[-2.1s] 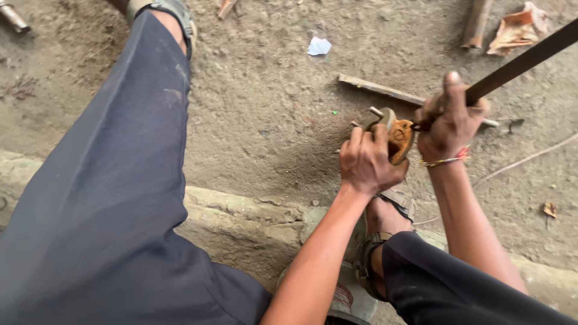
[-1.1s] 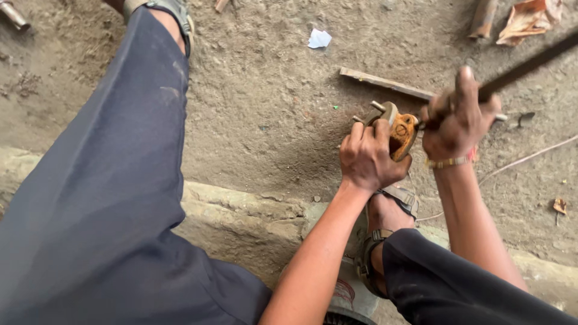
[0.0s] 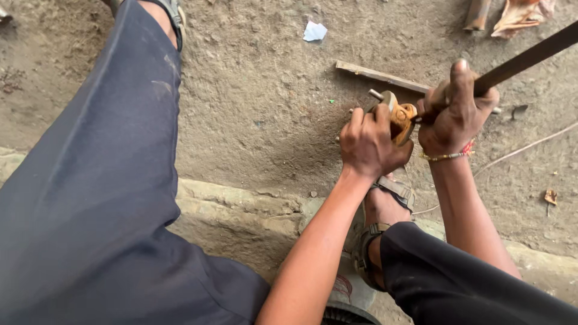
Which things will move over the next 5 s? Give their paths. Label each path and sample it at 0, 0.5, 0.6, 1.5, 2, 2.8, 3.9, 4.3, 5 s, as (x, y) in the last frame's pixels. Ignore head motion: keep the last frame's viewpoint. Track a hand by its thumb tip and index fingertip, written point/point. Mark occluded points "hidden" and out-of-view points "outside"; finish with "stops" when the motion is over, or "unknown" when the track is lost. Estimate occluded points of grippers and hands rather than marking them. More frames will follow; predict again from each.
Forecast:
rusty metal housing with studs: (394, 121) (394, 120) (396, 117) (398, 115) (403, 108) (403, 108) (408, 106) (410, 103) (402, 105)
long dark hacksaw blade: (504, 72) (511, 88) (506, 79) (503, 80) (518, 63) (521, 67) (512, 61) (528, 55) (542, 69)
left hand: (404, 134)/(383, 111) (412, 126)/(387, 114) (415, 123)/(387, 113) (413, 124)/(388, 113) (410, 128)/(392, 89) (405, 125)/(391, 92) (412, 121)/(398, 91) (416, 121)/(402, 85) (395, 130)/(373, 81)
right hand: (459, 73)/(454, 107) (459, 75)/(450, 113) (461, 75)/(450, 113) (455, 78)/(445, 119) (485, 49)/(476, 87) (474, 63)/(464, 103) (478, 58)/(474, 91) (480, 57)/(474, 92) (465, 69)/(454, 108)

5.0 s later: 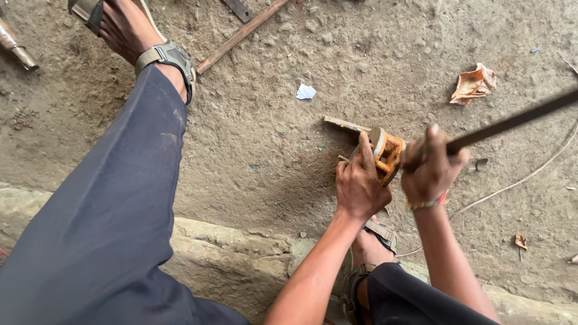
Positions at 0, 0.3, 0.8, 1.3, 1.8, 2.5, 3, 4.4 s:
rusty metal housing with studs: (383, 154) (378, 160) (377, 159) (378, 157) (380, 153) (377, 154) (368, 167) (371, 167)
long dark hacksaw blade: (492, 131) (486, 147) (484, 107) (479, 102) (479, 136) (478, 119) (469, 135) (465, 121)
left hand: (377, 176)/(356, 133) (386, 174)/(348, 138) (380, 176)/(350, 139) (381, 173)/(351, 135) (404, 169)/(351, 127) (379, 181)/(359, 146) (376, 191)/(352, 159) (387, 177)/(356, 147)
right hand: (432, 128)/(426, 159) (422, 136)/(420, 164) (417, 122)/(414, 151) (422, 119)/(422, 148) (422, 128)/(420, 157) (417, 128)/(416, 158) (417, 140)/(421, 168) (410, 122)/(412, 152)

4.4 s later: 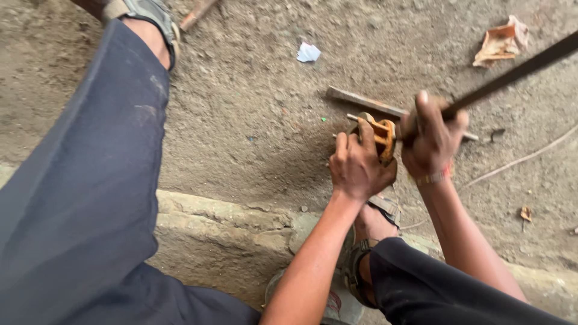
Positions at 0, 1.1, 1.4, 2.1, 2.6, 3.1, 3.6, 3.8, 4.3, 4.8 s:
long dark hacksaw blade: (490, 88) (486, 107) (491, 83) (397, 126) (405, 124) (408, 122) (403, 145) (408, 132) (408, 131) (404, 139)
left hand: (393, 148)/(361, 115) (396, 143)/(368, 112) (395, 145)/(364, 104) (390, 148)/(363, 115) (382, 159)/(363, 126) (385, 164)/(372, 126) (388, 161)/(368, 125) stops
right hand: (426, 89)/(425, 123) (430, 103)/(427, 136) (446, 83)/(443, 119) (421, 164)/(415, 163) (423, 156)/(426, 158) (407, 168)/(410, 160) (406, 171)/(407, 183) (410, 163)/(410, 177) (411, 162)/(410, 172) (405, 160)/(406, 170)

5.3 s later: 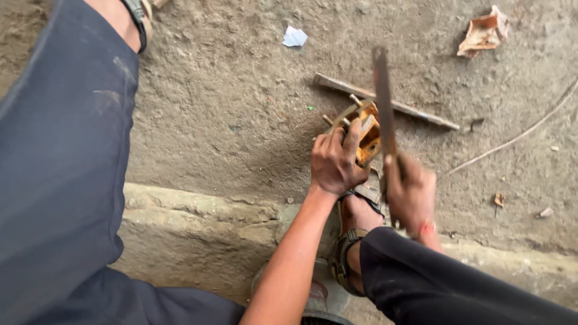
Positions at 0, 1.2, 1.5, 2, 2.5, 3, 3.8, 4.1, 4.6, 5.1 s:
long dark hacksaw blade: (387, 135) (395, 130) (387, 131) (433, 111) (394, 129) (384, 131) (413, 108) (409, 107) (368, 135) (374, 131)
left hand: (380, 157)/(357, 118) (378, 147)/(360, 116) (376, 150)/(357, 117) (370, 148)/(355, 116) (370, 149)/(355, 117) (373, 150)/(353, 119) (373, 150)/(352, 117) (370, 149)/(352, 116) (374, 151)/(353, 117) (374, 148)/(346, 111)
right hand: (393, 149)/(392, 161) (403, 151)/(399, 159) (402, 150)/(399, 161) (406, 145)/(400, 156) (401, 147)/(394, 155) (398, 146)/(395, 162) (401, 142)/(395, 157) (400, 141)/(394, 155) (383, 151)/(381, 161) (379, 158)/(381, 171)

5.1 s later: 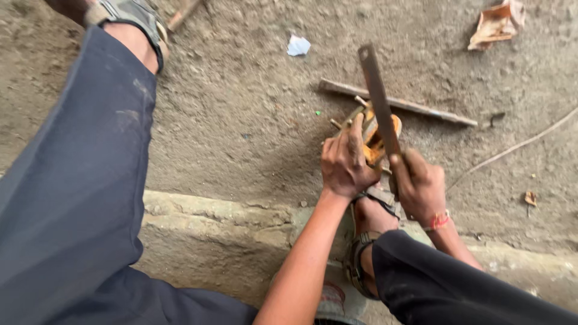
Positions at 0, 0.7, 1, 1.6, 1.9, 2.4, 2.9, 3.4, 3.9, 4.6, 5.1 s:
rusty metal housing with studs: (373, 136) (374, 136) (373, 134) (371, 136) (371, 138) (377, 131) (377, 132) (383, 125) (383, 124) (388, 118) (388, 119)
long dark hacksaw blade: (387, 131) (390, 118) (398, 117) (396, 139) (391, 142) (474, 62) (488, 54) (492, 55) (495, 67) (502, 71) (499, 63)
left hand: (386, 149)/(355, 113) (385, 152)/(357, 117) (383, 153)/(356, 119) (380, 152)/(355, 120) (383, 148)/(355, 115) (385, 147)/(357, 116) (383, 146)/(357, 115) (382, 138)/(363, 105) (382, 133)/(365, 103) (384, 129)/(370, 95) (384, 134)/(370, 97)
right hand: (393, 159)/(396, 172) (398, 141)/(405, 155) (404, 139)/(407, 152) (400, 150)/(403, 164) (405, 152)/(405, 164) (472, 75)/(461, 80) (463, 71)/(437, 107) (460, 66)/(449, 104) (447, 66)/(442, 100) (456, 66)/(453, 101) (447, 74)/(444, 108)

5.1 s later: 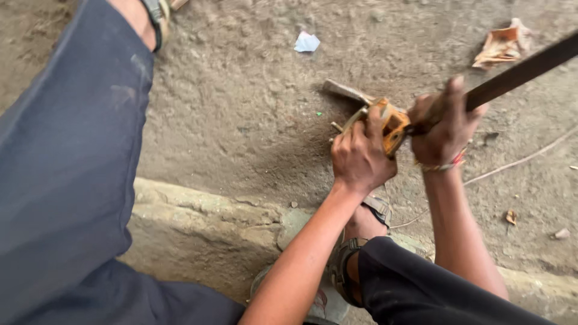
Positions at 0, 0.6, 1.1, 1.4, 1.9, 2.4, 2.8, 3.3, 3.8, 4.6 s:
rusty metal housing with studs: (387, 127) (380, 130) (377, 137) (378, 137) (379, 138) (378, 138) (379, 136) (383, 135) stops
long dark hacksaw blade: (501, 84) (500, 106) (506, 88) (506, 82) (496, 83) (496, 86) (495, 103) (500, 129) (502, 94) (502, 118)
left hand: (381, 141)/(371, 104) (391, 148)/(364, 106) (384, 143)/(365, 108) (381, 145)/(365, 109) (385, 150)/(367, 110) (390, 151)/(367, 109) (385, 147)/(369, 108) (393, 144)/(373, 106) (391, 140)/(374, 106) (403, 140)/(377, 101)
right hand: (450, 89)/(443, 122) (452, 117)/(424, 143) (487, 109)/(465, 109) (462, 109)/(444, 116) (452, 112)/(441, 99) (472, 99)/(434, 124) (450, 96)/(437, 129) (442, 100)/(445, 132) (444, 98)/(445, 124) (449, 100)/(449, 132)

